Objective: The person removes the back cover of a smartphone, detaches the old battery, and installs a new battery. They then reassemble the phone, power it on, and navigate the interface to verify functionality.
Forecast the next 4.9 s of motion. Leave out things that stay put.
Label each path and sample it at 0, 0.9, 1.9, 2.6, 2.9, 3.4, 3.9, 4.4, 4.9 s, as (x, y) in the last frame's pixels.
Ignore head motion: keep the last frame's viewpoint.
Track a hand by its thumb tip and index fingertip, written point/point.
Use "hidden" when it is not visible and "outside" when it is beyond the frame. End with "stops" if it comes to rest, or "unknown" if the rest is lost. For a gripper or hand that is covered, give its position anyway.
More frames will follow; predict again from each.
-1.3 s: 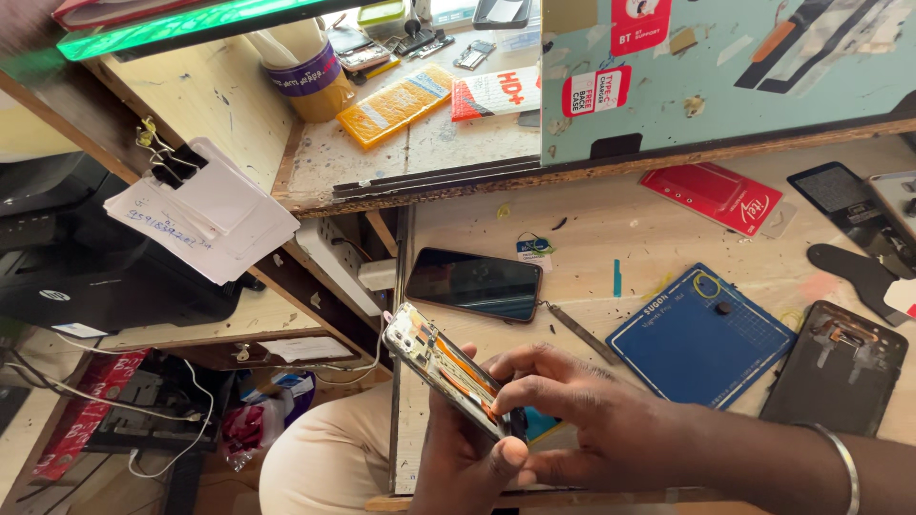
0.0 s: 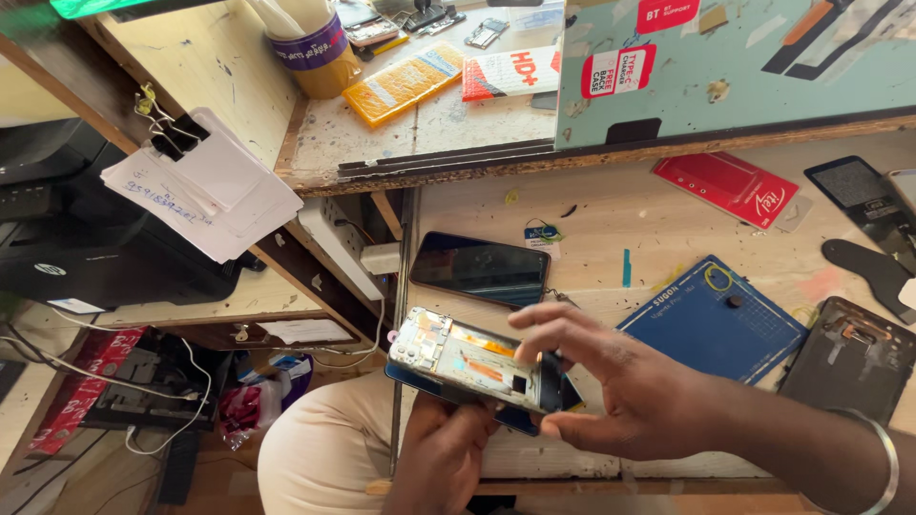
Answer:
phone chassis with exposed internals: (475, 359) (553, 258) stops
replacement screen with orange flex cable: (458, 398) (470, 382) (469, 365) (558, 426) (553, 454) (560, 461) (563, 461) (563, 461) (559, 453)
left hand: (485, 402)/(475, 357) (455, 386)/(466, 337) (506, 415)/(406, 335) (506, 396)/(500, 353) (513, 386)/(517, 379) (525, 395)/(530, 383) (530, 399)/(536, 386) (530, 398)/(539, 384) (521, 395)/(525, 379)
right hand: (548, 431)/(524, 363) (589, 309)/(589, 237) (551, 367)/(535, 282) (558, 336)/(542, 288) (539, 375)/(540, 338) (539, 382)/(525, 363) (542, 383)/(537, 367) (540, 387)/(543, 380) (575, 309)/(575, 298)

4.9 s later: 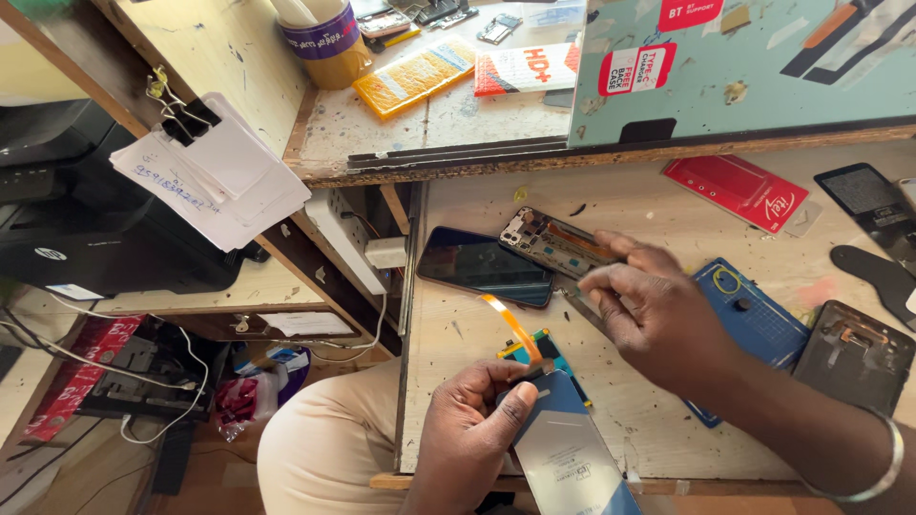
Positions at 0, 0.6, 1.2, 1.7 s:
replacement screen with orange flex cable: (565, 451) (550, 412) (547, 418) (539, 419)
left hand: (528, 392)/(532, 376) (520, 393)/(525, 361) (537, 409)/(552, 395) (524, 399)/(540, 395)
right hand: (585, 307)/(586, 297) (561, 379)/(529, 298) (554, 366)/(550, 342) (563, 382)/(547, 361)

